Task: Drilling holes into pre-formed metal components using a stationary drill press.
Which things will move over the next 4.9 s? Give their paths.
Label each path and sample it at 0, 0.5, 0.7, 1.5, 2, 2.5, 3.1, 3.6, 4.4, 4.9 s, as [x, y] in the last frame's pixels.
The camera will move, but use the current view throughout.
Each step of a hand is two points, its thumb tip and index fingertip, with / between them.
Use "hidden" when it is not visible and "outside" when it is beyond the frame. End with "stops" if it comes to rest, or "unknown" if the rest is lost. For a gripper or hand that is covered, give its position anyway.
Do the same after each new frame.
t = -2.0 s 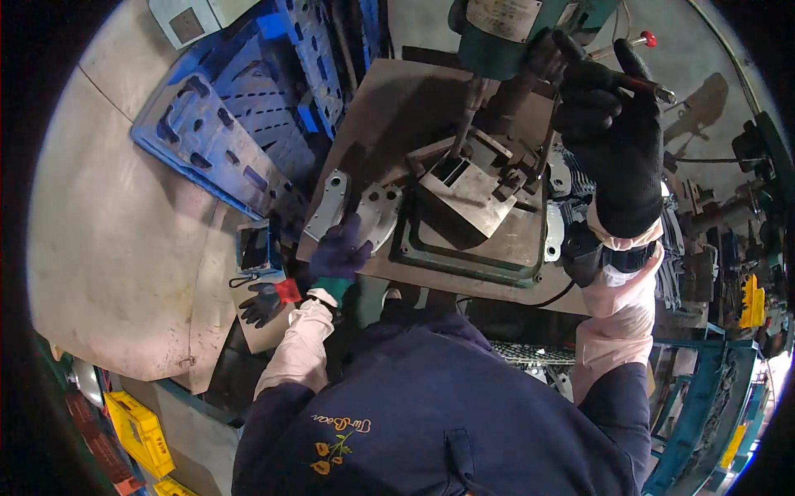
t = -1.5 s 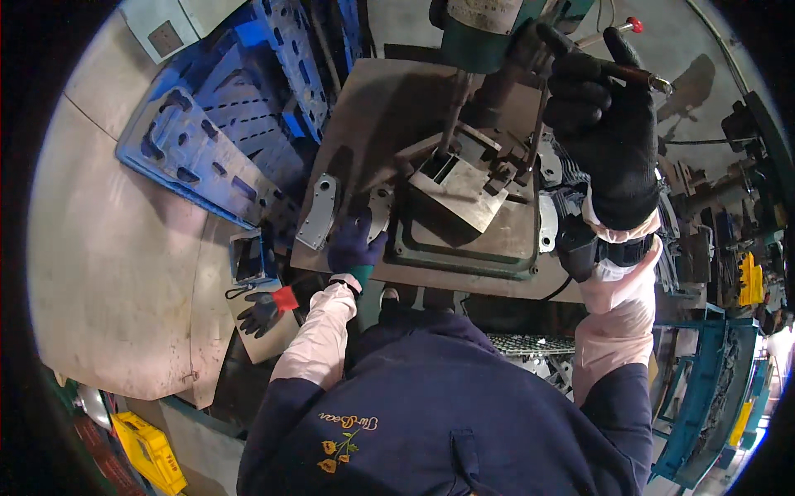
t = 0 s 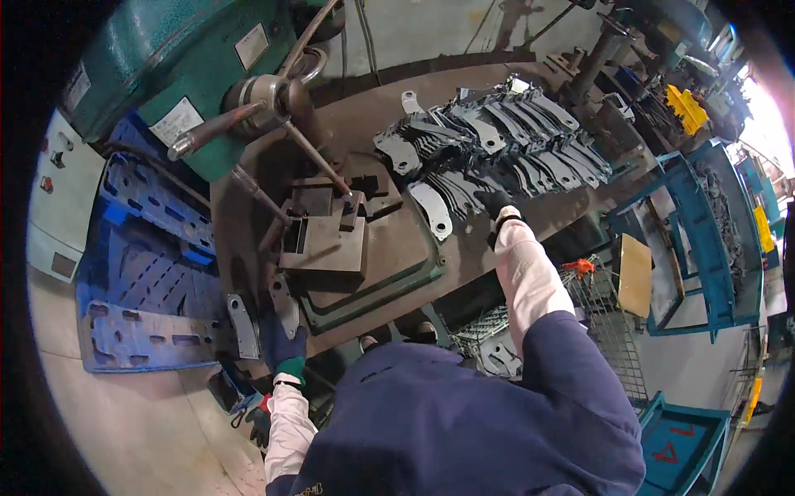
three-spoke drill press feed handle: [267, 102] [267, 102] [267, 102] [267, 102] [267, 102] [264, 101] [268, 101] [310, 82] [321, 74] [338, 69]
curved gray metal plate: [478, 187] [476, 184] [469, 186] [329, 302] [309, 267] [299, 245] stops
left hand: [301, 332]/[271, 311] [287, 344]/[260, 329] [285, 336]/[258, 321] [291, 308]/[334, 299] [319, 300]/[299, 271] [311, 271]/[291, 247] stops
right hand: [473, 194]/[483, 200] [484, 202]/[486, 196] [488, 207]/[480, 200] [365, 268]/[356, 264] [317, 103]/[267, 156] [267, 64]/[220, 121] [278, 199]/[257, 217] [312, 201]/[314, 220] [332, 164]/[332, 172] [349, 137]/[352, 137]

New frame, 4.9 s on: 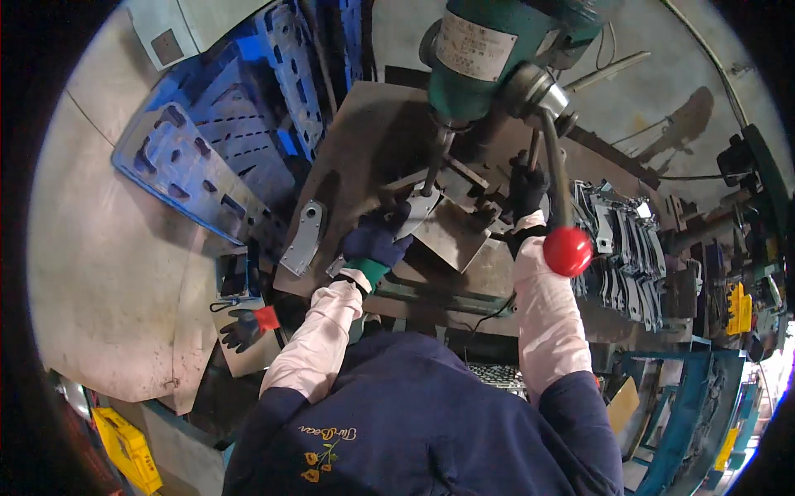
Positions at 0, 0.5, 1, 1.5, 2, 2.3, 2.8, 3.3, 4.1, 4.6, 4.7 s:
curved gray metal plate: [416, 211] [418, 211] [413, 215] [401, 237] [356, 247] stops
curved gray metal plate: hidden hidden hidden hidden hidden hidden hidden hidden [553, 257] [447, 286] [446, 285]
left hand: [406, 240]/[404, 205] [411, 240]/[409, 206] [406, 239]/[404, 204] [387, 270]/[386, 235] [357, 274]/[346, 243] [360, 273]/[348, 244] [358, 275]/[344, 252] [356, 277]/[344, 243] [378, 273]/[378, 249] [410, 302]/[446, 294] [407, 311]/[441, 295]
right hand: [518, 159]/[518, 160] [531, 150]/[533, 148] [482, 204]/[464, 211] [600, 99]/[532, 76] [603, 98]/[523, 80] [602, 97]/[526, 81] [618, 156]/[570, 159] [580, 297]/[577, 302] [569, 293]/[569, 291] [503, 283]/[495, 275] [500, 280]/[491, 271]

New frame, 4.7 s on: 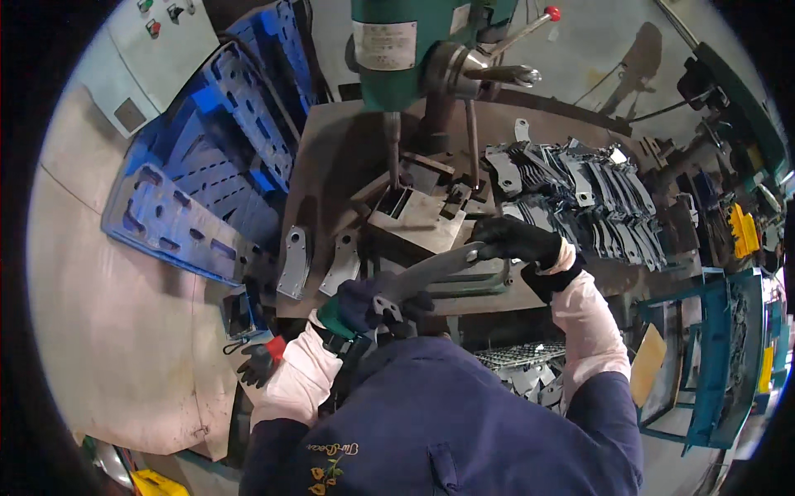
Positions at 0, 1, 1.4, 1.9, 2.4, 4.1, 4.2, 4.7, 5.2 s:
three-spoke drill press feed handle: [465, 71] [454, 71] [446, 71] [467, 75] [476, 75] [483, 73] [476, 71] [459, 75] [447, 70]
curved gray metal plate: [429, 270] [390, 212] [387, 214] [389, 213] [390, 213] [390, 213] [389, 212] [392, 212] [345, 270]
left hand: [394, 302]/[426, 281] [389, 243]/[377, 210] [388, 242]/[376, 210] [387, 241]/[375, 210] [386, 241]/[375, 210] [388, 240]/[379, 213] [387, 241]/[377, 213] [390, 240]/[377, 211] [350, 306]/[334, 279]
right hand: [481, 254]/[471, 248] [524, 52]/[482, 69] [502, 111]/[467, 104] [457, 165]/[436, 184] [456, 167]/[447, 179] [475, 138]/[476, 129] [460, 156]/[458, 149] [490, 118]/[457, 119] [504, 57]/[435, 55]

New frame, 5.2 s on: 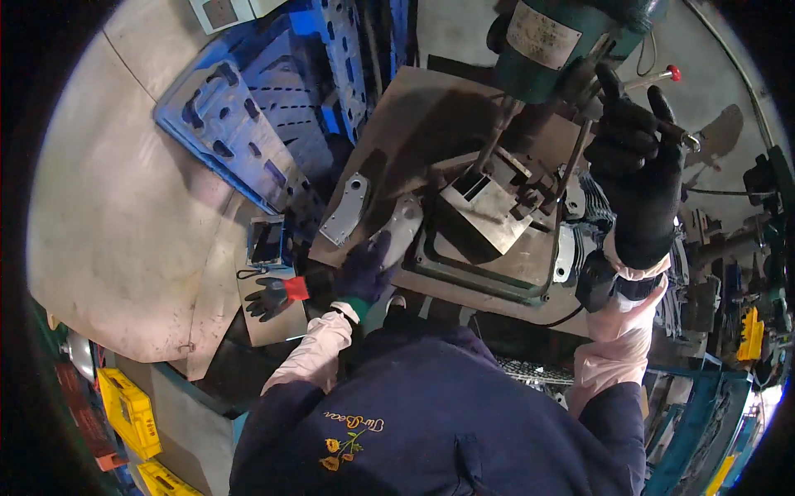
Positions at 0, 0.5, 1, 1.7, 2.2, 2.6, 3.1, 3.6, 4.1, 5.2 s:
curved gray metal plate: hidden hidden hidden [580, 258] [593, 251] [574, 245] [479, 260] [460, 202] [462, 192] [464, 191]
left hand: [391, 269]/[385, 237] [399, 251]/[392, 222] [398, 257]/[388, 222] [391, 250]/[377, 212] [361, 238]/[343, 211] [450, 250]/[465, 236] [444, 261]/[478, 266] [455, 232]/[451, 195] [454, 220]/[452, 186] [453, 219]/[452, 183]
right hand: [653, 105]/[597, 73] [653, 97]/[592, 67] [662, 228]/[648, 215] [566, 264]/[579, 273] [600, 269]/[605, 270] [612, 272]/[608, 259] [526, 248]/[519, 233] [672, 139]/[608, 119] [679, 118]/[631, 94] [536, 185]/[530, 186]

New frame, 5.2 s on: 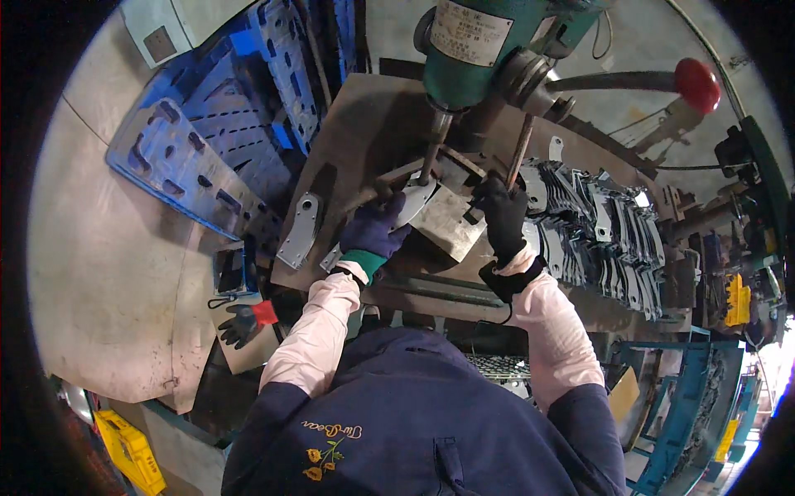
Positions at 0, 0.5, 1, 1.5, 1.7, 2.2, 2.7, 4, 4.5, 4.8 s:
curved gray metal plate: [414, 201] [412, 202] [411, 202] [414, 201] [405, 205] [409, 207] [328, 239] [349, 238] [358, 240] [344, 246]
left hand: [406, 230]/[400, 194] [402, 232]/[399, 196] [404, 233]/[397, 197] [408, 229]/[404, 196] [400, 229]/[395, 198] [404, 233]/[400, 201] [333, 274]/[317, 245] [353, 264]/[335, 234] [361, 269]/[339, 238] [352, 270]/[333, 239]
right hand: [486, 187]/[479, 190] [498, 168]/[492, 162] [527, 137]/[529, 132] [519, 161]/[519, 156] [484, 181]/[482, 173] [572, 148]/[524, 109] [612, 99]/[547, 66] [588, 268]/[585, 253] [576, 261]/[562, 257] [567, 272]/[563, 270]

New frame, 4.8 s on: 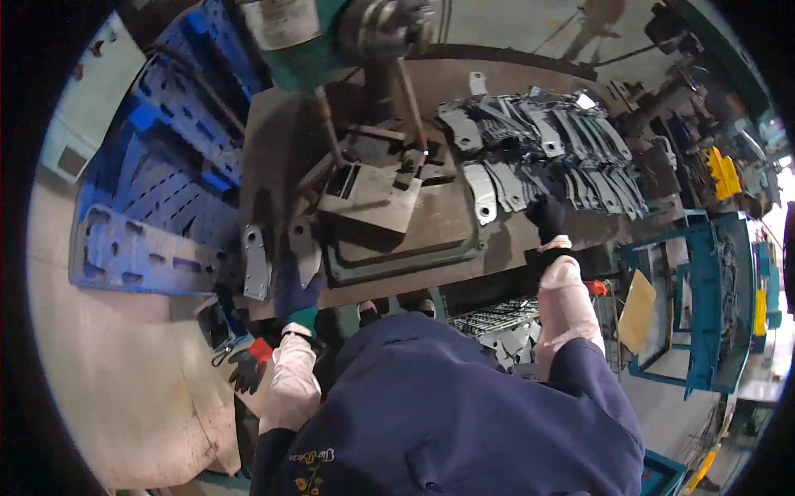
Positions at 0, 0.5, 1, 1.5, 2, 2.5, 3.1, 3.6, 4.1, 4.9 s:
three-spoke drill press feed handle: [391, 25] [391, 25] [391, 25] [391, 25] [391, 25] [369, 29] [389, 30] [414, 29] [424, 30] [447, 32]
curved gray metal plate: hidden [506, 183] [502, 173] [395, 248] [345, 209] [341, 192] stops
left hand: [318, 278]/[290, 257] [307, 281]/[275, 253] [318, 268]/[303, 248] [361, 279]/[386, 251] [353, 243]/[334, 218] [347, 220]/[327, 192] stops
right hand: [532, 200]/[528, 200] [513, 199]/[519, 206] [531, 196]/[533, 190] [443, 237]/[426, 223] [468, 43]/[389, 73] outside/[394, 1] [396, 148]/[357, 162] [390, 150]/[386, 157] [410, 125]/[406, 127] [448, 76]/[448, 63]

